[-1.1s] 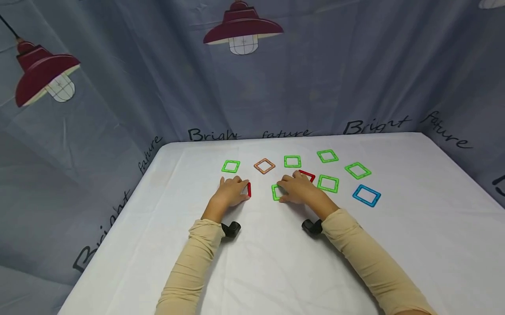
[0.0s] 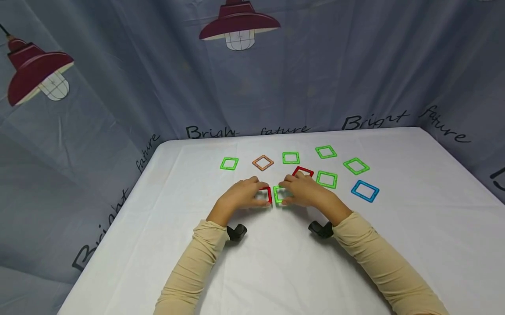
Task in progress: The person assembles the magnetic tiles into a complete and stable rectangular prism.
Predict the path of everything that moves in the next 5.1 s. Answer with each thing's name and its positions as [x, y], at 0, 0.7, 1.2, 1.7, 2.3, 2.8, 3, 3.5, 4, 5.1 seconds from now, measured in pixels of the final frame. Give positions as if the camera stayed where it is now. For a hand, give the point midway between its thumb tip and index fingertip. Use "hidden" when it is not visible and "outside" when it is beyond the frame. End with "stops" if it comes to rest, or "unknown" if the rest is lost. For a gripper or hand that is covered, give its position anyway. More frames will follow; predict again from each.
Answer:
green square magnetic tile: [229, 164] [229, 164] [229, 164] [229, 164] [229, 164] [230, 163] [231, 163] [234, 176] [237, 187] [251, 195]
left hand: [276, 197] [280, 201] [280, 205] [281, 206] [276, 199] [248, 162] [243, 165] [246, 177] [248, 187] [259, 196]
right hand: [288, 196] [288, 200] [290, 205] stops

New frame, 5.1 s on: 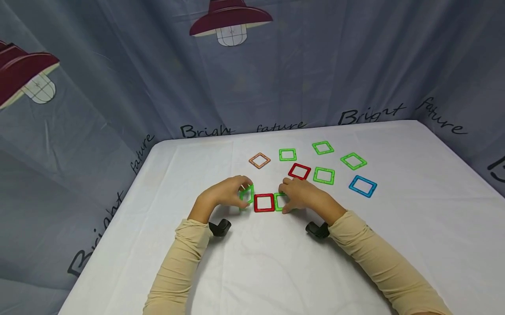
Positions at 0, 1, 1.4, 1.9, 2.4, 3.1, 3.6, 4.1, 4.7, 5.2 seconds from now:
orange and blue magnetic tile: [260, 160] [260, 160] [260, 160] [260, 160] [260, 160] [259, 161] [260, 165] [263, 171] [266, 173] [271, 176]
right hand: [288, 204] [288, 204] [288, 204] [288, 204] [280, 186] [271, 167] [272, 173] [274, 179] [274, 177] [280, 174]

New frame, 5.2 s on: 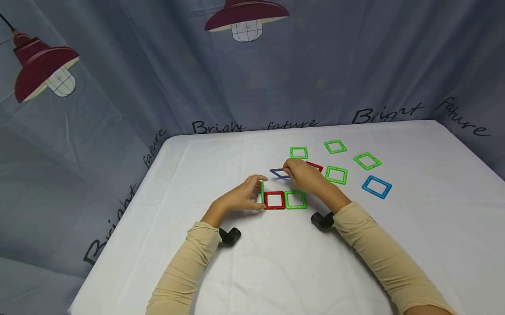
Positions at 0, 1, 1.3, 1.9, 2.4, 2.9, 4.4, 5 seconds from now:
orange and blue magnetic tile: [281, 173] [276, 183] stops
right hand: [290, 171] [290, 182] [289, 183] [289, 184] [288, 184] [288, 184] [314, 169] [317, 171]

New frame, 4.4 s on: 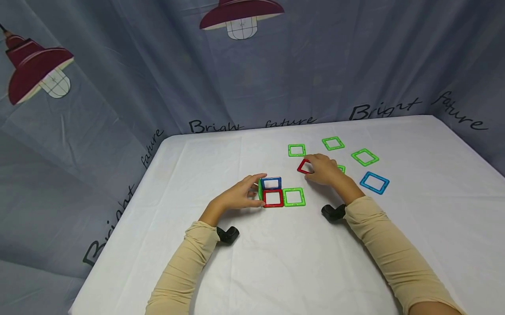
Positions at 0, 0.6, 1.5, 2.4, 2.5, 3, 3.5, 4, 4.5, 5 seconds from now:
red and green magnetic tile: [308, 167] [306, 168] [297, 174] [293, 172] [293, 174] [293, 175] [293, 180] stops
right hand: [312, 167] [315, 168] [308, 180] [305, 179] stops

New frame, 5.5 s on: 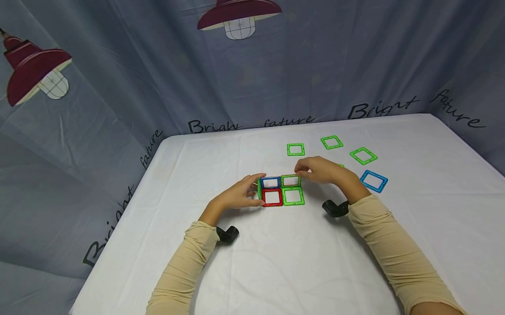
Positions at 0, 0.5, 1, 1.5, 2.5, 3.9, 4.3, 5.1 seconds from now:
green square magnetic tile: [335, 170] [335, 170] [333, 170] [333, 169] [327, 169] [285, 174] [273, 182] [269, 186]
right hand: [303, 175] [322, 162] [334, 165] [335, 168] [329, 169] [286, 177] [275, 184] [271, 188]

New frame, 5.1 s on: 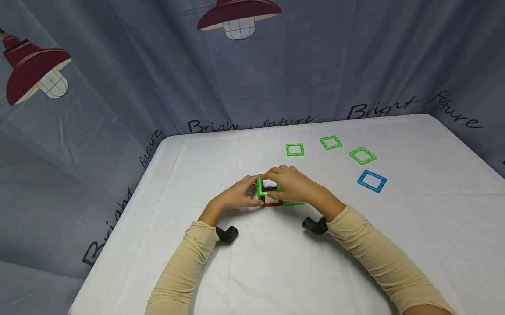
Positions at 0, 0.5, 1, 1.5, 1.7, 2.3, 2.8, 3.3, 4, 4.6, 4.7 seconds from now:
green square magnetic tile: [362, 156] [362, 156] [362, 156] [362, 156] [362, 156] [362, 156] [362, 156] [362, 156] [357, 158] [327, 160] [322, 160]
right hand: [270, 188] [270, 188] [271, 188] [271, 188] [271, 188] [288, 176] [334, 153] [364, 156] [363, 157] [331, 159] [327, 159]

